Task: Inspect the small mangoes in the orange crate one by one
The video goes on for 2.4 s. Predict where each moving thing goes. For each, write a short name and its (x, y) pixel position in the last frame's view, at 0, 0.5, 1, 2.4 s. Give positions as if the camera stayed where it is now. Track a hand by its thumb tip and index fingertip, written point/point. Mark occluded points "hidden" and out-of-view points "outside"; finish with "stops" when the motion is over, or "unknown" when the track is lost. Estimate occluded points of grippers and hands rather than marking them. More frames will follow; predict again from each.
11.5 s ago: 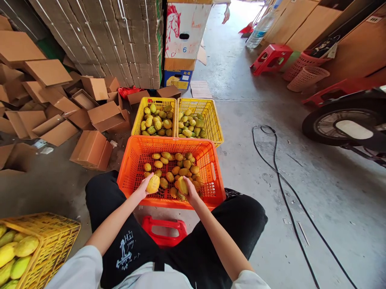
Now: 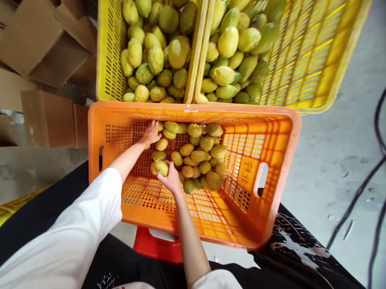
small spotted yellow-green mango: (161, 168) (165, 161) (166, 161) (190, 204)
small pale yellow mango: (159, 126) (151, 141) (141, 159) (133, 191)
right hand: (157, 172)/(163, 164) (159, 167)/(167, 159) (163, 164)/(169, 160) (182, 212)/(184, 184)

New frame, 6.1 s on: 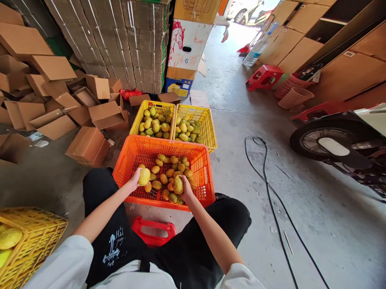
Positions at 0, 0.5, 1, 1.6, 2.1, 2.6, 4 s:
left hand: (141, 169)/(149, 173) (151, 170)/(146, 171) (145, 168)/(144, 171) (151, 170)/(147, 173) (147, 169)/(148, 173) (151, 171)/(149, 172) (143, 168)/(149, 172)

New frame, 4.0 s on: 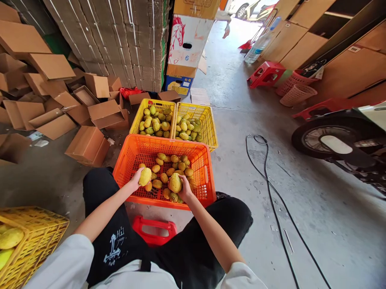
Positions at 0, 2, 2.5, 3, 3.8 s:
left hand: (144, 168)/(149, 172) (145, 169)/(148, 173) (154, 172)/(149, 173) stops

